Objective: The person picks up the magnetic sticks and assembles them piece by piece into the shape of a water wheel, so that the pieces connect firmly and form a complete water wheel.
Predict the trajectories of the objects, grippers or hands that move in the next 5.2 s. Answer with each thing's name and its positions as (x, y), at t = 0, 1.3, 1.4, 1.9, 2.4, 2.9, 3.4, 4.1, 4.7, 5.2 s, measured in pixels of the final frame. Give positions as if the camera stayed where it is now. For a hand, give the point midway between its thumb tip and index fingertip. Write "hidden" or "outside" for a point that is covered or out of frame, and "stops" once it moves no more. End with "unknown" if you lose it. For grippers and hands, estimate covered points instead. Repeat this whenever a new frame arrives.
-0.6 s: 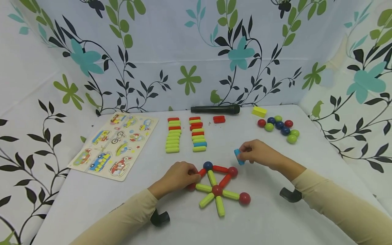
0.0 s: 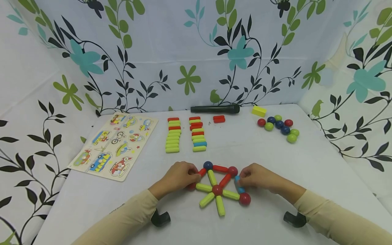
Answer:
green magnetic ball: (292, 138) (292, 138) (292, 138) (292, 138) (292, 138) (292, 138) (291, 138) (251, 196) (231, 214) (227, 217)
left hand: (196, 177) (196, 178) (196, 178) (196, 178) (196, 178) (196, 178) (192, 180) (191, 185) stops
right hand: (234, 184) (232, 179) (232, 179) (233, 178) (232, 177) (246, 158) (286, 135) (246, 194) (224, 224) (223, 223)

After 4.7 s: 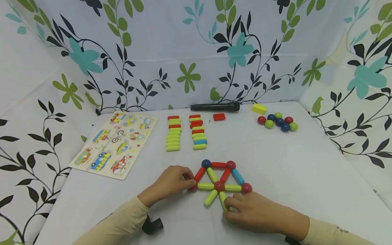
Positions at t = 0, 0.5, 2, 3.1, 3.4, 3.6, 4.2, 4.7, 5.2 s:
magnetic stick-and-ball wheel: (219, 186) (219, 185) (219, 185) (219, 185) (219, 185) (219, 186) (220, 183) (219, 178) (219, 176)
blue magnetic stick: (238, 176) (238, 176) (238, 176) (238, 176) (238, 176) (238, 176) (237, 171) (231, 162) (229, 160)
green magnetic ball: (232, 212) (228, 214) (228, 217) (228, 217) (228, 217) (228, 217) (238, 209) (242, 197) (242, 193)
red magnetic stick: (219, 118) (219, 118) (220, 120) (238, 196) (237, 202) (236, 204) (241, 196) (241, 182) (241, 178)
right hand: (225, 221) (223, 220) (219, 122) (233, 198) (231, 206) (229, 209) (235, 201) (239, 189) (240, 184)

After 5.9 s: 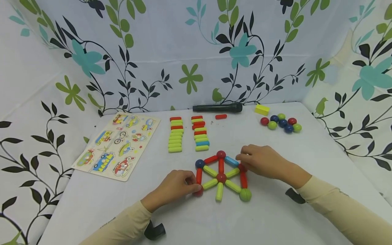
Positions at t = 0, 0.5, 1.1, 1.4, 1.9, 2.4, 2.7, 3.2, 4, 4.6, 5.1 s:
red magnetic ball: (265, 121) (265, 121) (263, 122) (262, 122) (215, 202) (219, 206) (218, 207) (219, 207) (220, 206) stops
right hand: (236, 164) (207, 146) (254, 116) (256, 123) (211, 202) (216, 214) (216, 215) (217, 216) (218, 215) (219, 216) (225, 154)

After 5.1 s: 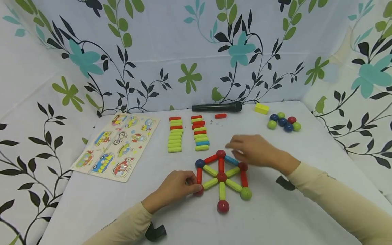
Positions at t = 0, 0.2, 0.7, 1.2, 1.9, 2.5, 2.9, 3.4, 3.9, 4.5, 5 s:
red magnetic stick: (244, 179) (244, 179) (244, 179) (244, 179) (244, 179) (244, 179) (245, 173) stops
red magnetic ball: (223, 207) (223, 207) (223, 207) (223, 207) (223, 207) (223, 207) (227, 203) stops
red magnetic stick: (220, 116) (220, 116) (223, 118) (225, 148) (238, 203) (237, 202) (239, 198) (239, 196) hidden hidden hidden
right hand: (226, 153) (230, 123) (219, 120) (222, 150) (234, 208) (233, 206) (235, 203) (236, 199) (225, 207) stops

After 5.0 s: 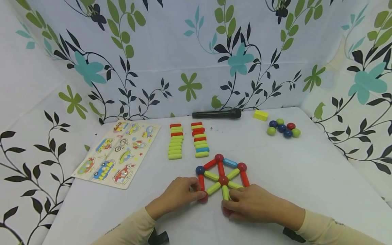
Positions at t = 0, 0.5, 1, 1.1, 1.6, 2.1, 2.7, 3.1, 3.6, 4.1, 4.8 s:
magnetic stick-and-ball wheel: (224, 180) (225, 181) (227, 179) (228, 177) (239, 169) (246, 162) stops
blue magnetic stick: (230, 163) (231, 163) (233, 162) (235, 160) (249, 156) (265, 158) stops
red magnetic stick: (244, 179) (245, 179) (247, 178) (249, 177) (260, 171) hidden hidden hidden hidden hidden hidden
red magnetic ball: (227, 211) (228, 211) (230, 209) (231, 208) (237, 195) (230, 178) stops
lime green magnetic stick: (202, 154) (202, 154) (202, 154) (202, 154) (202, 154) (202, 154) (202, 154) (202, 156) (202, 160) (214, 167) (222, 165)
left hand: (200, 195) (201, 194) (202, 194) (201, 194) (200, 192) (192, 171) (196, 156) (196, 157) (197, 163) (211, 168) (219, 167)
right hand: (223, 213) (224, 213) (227, 211) (228, 209) (234, 198) (229, 181) (225, 179) (228, 174) (238, 170) (242, 178) (237, 182)

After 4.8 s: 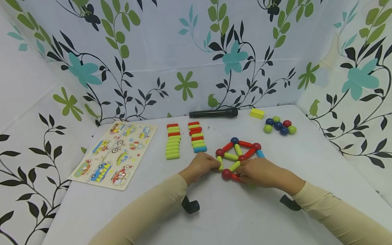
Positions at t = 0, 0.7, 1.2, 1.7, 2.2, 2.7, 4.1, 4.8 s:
magnetic stick-and-ball wheel: (243, 159) (242, 159) (243, 160) (243, 160) (242, 161) (243, 161) (235, 165) (236, 164)
blue magnetic stick: (261, 155) (261, 156) (264, 158) (263, 160) (263, 160) (263, 161) (257, 170) (256, 169)
green magnetic ball: (252, 185) hidden hidden hidden (249, 185) (248, 185) (232, 189) (232, 189)
red magnetic stick: hidden hidden hidden hidden (258, 179) (258, 178) (244, 185) (245, 185)
red magnetic ball: (227, 174) (226, 174) (226, 175) (224, 174) (224, 174) (224, 174) (213, 171) hidden
red magnetic stick: (237, 178) (236, 178) (236, 178) (233, 179) (236, 180) (236, 180) (222, 180) (222, 181)
blue magnetic stick: (200, 150) (200, 150) (200, 150) (200, 150) (200, 150) (200, 150) (202, 154) (234, 157)
left hand: (217, 165) (216, 163) (217, 162) (218, 162) (218, 167) (221, 173) (199, 154) (231, 159)
right hand: (235, 179) (234, 180) (232, 181) (230, 180) (237, 165) (255, 149) (251, 158) (251, 158)

